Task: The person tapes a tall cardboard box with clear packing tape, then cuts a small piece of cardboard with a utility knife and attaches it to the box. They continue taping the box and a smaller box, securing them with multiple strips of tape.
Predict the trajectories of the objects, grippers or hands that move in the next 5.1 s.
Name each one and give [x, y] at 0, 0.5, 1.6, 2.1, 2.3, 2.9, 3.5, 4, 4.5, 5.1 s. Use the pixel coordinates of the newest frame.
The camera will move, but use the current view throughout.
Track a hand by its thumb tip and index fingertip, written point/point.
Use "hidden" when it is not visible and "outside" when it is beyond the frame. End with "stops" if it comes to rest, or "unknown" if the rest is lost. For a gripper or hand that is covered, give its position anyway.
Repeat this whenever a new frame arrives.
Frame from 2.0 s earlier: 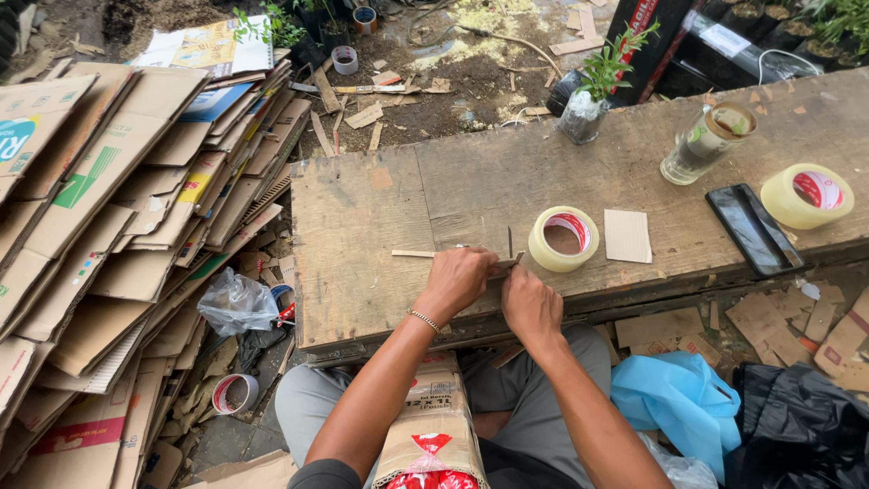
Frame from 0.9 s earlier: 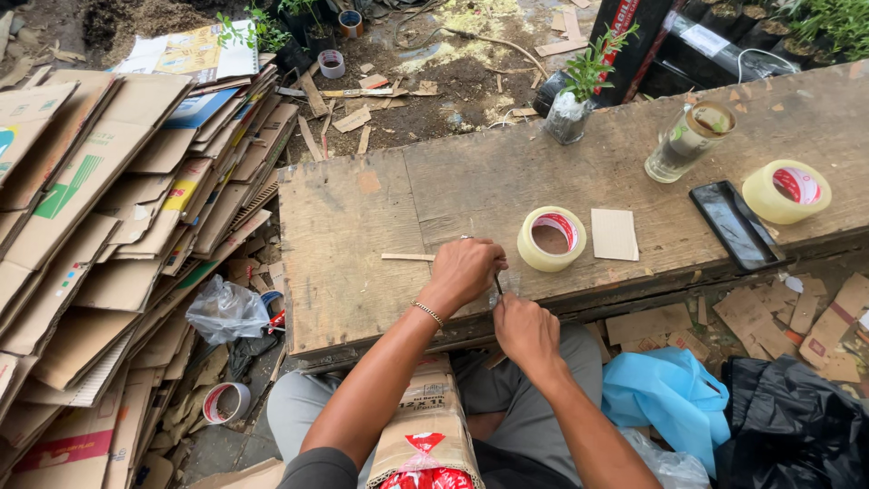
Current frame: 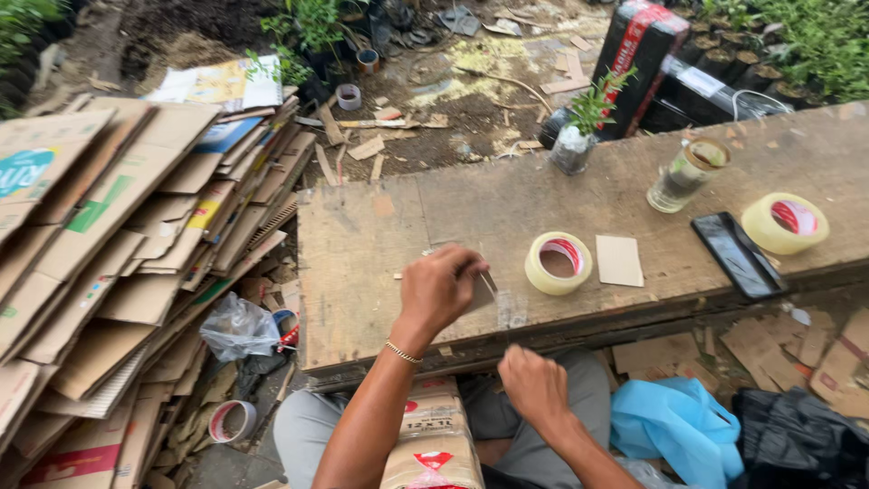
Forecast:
tall cardboard box: [432, 441] [432, 441] [457, 391] [443, 383] [444, 379] [440, 388] [440, 394] [445, 391] [456, 448] [421, 313]
square cardboard piece with printed side: [475, 291] [432, 311] [441, 398] [453, 374] [444, 393] [446, 383] [450, 366] [445, 389] [465, 474] [426, 178]
utility knife blade: [500, 286] [498, 282] [476, 286] stops
left hand: [485, 261]/[481, 262] [463, 275]/[442, 240] [448, 436]/[406, 346] [441, 437]/[403, 334] [446, 433]/[408, 334] [440, 438]/[403, 337] [444, 439]/[403, 335] [451, 447]/[405, 340] outside/[404, 400] [435, 278]/[349, 139]
right hand: [504, 357]/[515, 369] [506, 298]/[529, 304] [462, 477]/[451, 431] [478, 431]/[461, 404] [490, 389]/[478, 397] [468, 426]/[443, 384] [464, 339]/[473, 322] [464, 436]/[439, 372] outside/[448, 457] [429, 270]/[404, 139]

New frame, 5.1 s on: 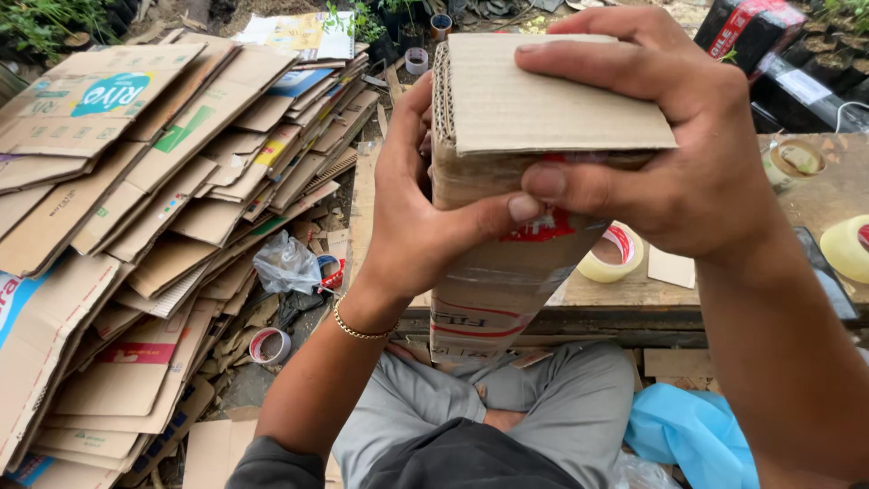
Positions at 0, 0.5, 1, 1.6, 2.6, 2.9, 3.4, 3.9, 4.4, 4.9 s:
tall cardboard box: [509, 238] [532, 232] [514, 288] [484, 375] [480, 318] [483, 322] [485, 322] [481, 333] stops
square cardboard piece with printed side: [554, 95] [561, 176] [534, 284] [489, 382] [486, 301] stops
clear packing tape roll: [611, 251] [611, 251] [611, 251] [611, 251] [611, 251] [611, 251] [611, 251] [610, 243] [609, 232] [613, 248]
left hand: [530, 205]/[465, 70] [536, 285]/[450, 108] [515, 362]/[452, 226] [487, 430]/[441, 324] [472, 352]/[439, 244] [467, 352]/[432, 243] [472, 350]/[438, 248] [437, 351]/[426, 243] [380, 203]/[371, 171] [573, 261]/[598, 186]
right hand: [532, 190]/[535, 60] [530, 281]/[539, 125] [529, 356]/[514, 255] [500, 442]/[479, 364] [485, 351]/[488, 263] [492, 356]/[494, 260] [494, 343]/[492, 259] [598, 262]/[600, 228] [593, 263]/[603, 242] [608, 313]/[623, 286]

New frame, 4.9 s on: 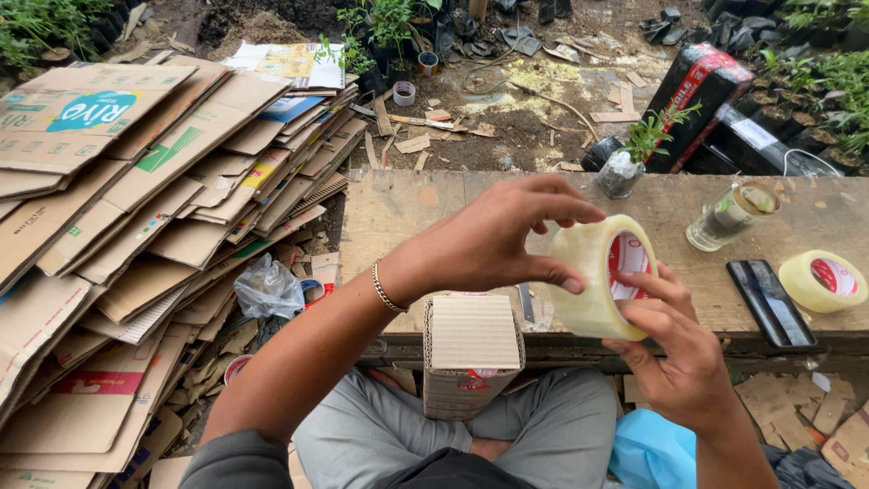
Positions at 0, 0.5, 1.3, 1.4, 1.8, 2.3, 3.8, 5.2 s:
tall cardboard box: [471, 364] [471, 364] [471, 364] [471, 364] [471, 364] [471, 364] [473, 353] [535, 273]
square cardboard piece with printed side: [474, 331] [474, 331] [474, 331] [474, 331] [474, 331] [474, 331] [474, 339] [619, 183]
clear packing tape roll: [606, 277] [636, 341] [520, 474] [500, 476] [501, 457] [506, 463] [480, 448] [715, 304]
left hand: [581, 290]/[603, 221] [652, 256]/[628, 233] [525, 245]/[496, 250] [519, 241]/[485, 251] [512, 237]/[465, 261] [511, 244]/[467, 265] [505, 301]/[509, 297] [502, 271]/[508, 91]
right hand: [607, 341]/[622, 315] [594, 396]/[604, 345] outside/[520, 482] outside/[504, 485] outside/[518, 464] outside/[535, 473] [531, 459]/[521, 452] [841, 302]/[736, 272]

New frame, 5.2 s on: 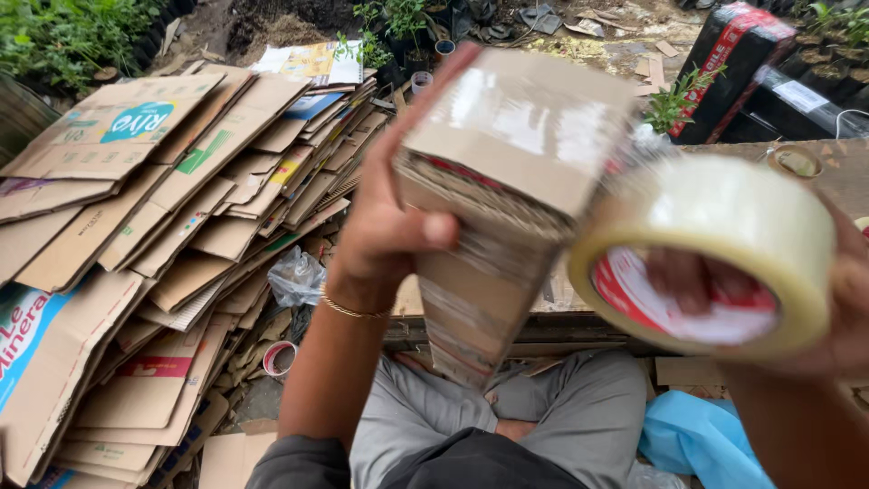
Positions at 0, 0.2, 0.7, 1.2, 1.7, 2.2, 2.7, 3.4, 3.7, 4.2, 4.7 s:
tall cardboard box: [492, 231] [425, 200] [423, 202] [416, 211] [410, 222] [417, 206] [446, 209] [424, 162] [429, 144] [427, 140] [437, 111]
square cardboard piece with printed side: [519, 125] [421, 83] [412, 70] [430, 63] [429, 75] [448, 73] [496, 80] [474, 10] [457, 15] [438, 3] outside
clear packing tape roll: [699, 258] [610, 158] [571, 126] [569, 129] [654, 13] [635, 108] [584, 159] [509, 200] [452, 195] [435, 169] [439, 209]
left hand: [456, 229]/[470, 61] [388, 208]/[358, 34] [416, 177]/[353, 38] [490, 107]/outside [466, 114]/outside [484, 117]/outside [510, 98]/[504, 4] [452, 48]/[486, 39] outside outside [543, 69]/[462, 6]
right hand: [823, 244]/[716, 223] [738, 131]/[641, 130] [660, 68]/[597, 118] [624, 66]/[575, 72] outside [617, 44]/[614, 73] [596, 96]/[577, 110] [554, 163]/[535, 164] [479, 172]/[477, 165] [445, 199]/[454, 173] [430, 230]/[431, 216]

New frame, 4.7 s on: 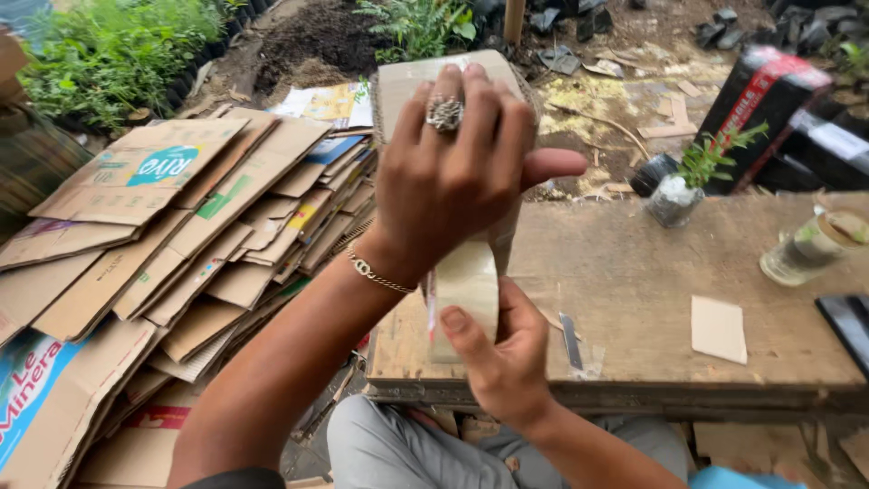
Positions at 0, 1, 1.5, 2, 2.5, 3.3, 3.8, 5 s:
tall cardboard box: [462, 204] [450, 238] [449, 204] [449, 204] [449, 204] [392, 229] [416, 201] [586, 340]
square cardboard piece with printed side: [441, 84] [473, 111] [435, 113] [435, 113] [435, 113] [362, 119] [428, 83] hidden
clear packing tape roll: [462, 299] [450, 327] [466, 335] [464, 350] [457, 345] [446, 340] [419, 384] [316, 395]
utility knife blade: [572, 342] [569, 309] [540, 293] [469, 301] [562, 304] [562, 371] stops
left hand: [576, 163]/[488, 95] [438, 83]/[435, 65] [468, 288]/[443, 245] [466, 294]/[468, 258] [464, 291]/[464, 256] [465, 294]/[465, 253] [459, 304]/[471, 296] [301, 345]/[323, 325]
right hand: [450, 311]/[450, 289] [570, 320]/[581, 322] [594, 270]/[603, 267] [527, 276]/[523, 265] [593, 302]/[596, 289] [359, 104]/[372, 31] [381, 148]/[401, 99] [624, 374]/[586, 212]

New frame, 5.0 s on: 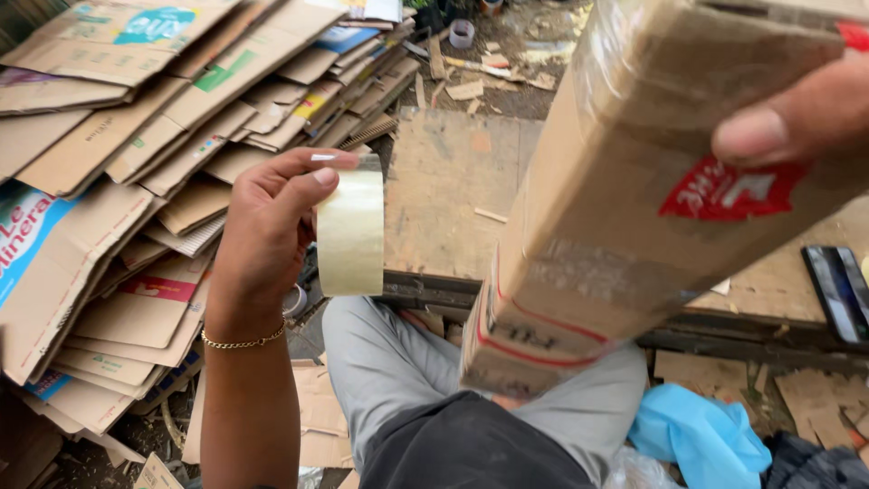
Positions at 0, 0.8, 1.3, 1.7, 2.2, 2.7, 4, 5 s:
tall cardboard box: [638, 197] [507, 299] [516, 287] [506, 280] [506, 280] [506, 280] [506, 280] [513, 221]
square cardboard piece with printed side: hidden [537, 285] [534, 252] [522, 243] stops
clear packing tape roll: [349, 225] [470, 210] [455, 179] [524, 161] [544, 206] [647, 213] [630, 244] [623, 241]
left hand: [332, 181]/[354, 168] [461, 196]/[453, 166] [442, 169]/[430, 140] [487, 162]/[480, 126] [482, 162]/[481, 170] [452, 182]/[450, 206] [477, 236]/[474, 252] [489, 224]/[489, 163]
right hand: [663, 239]/[657, 80] [530, 339]/[536, 232] [528, 302]/[532, 192] [506, 222]/[540, 157] [559, 265]/[570, 188] [625, 187]/[635, 208] [614, 212]/[627, 226] [598, 205]/[616, 224]

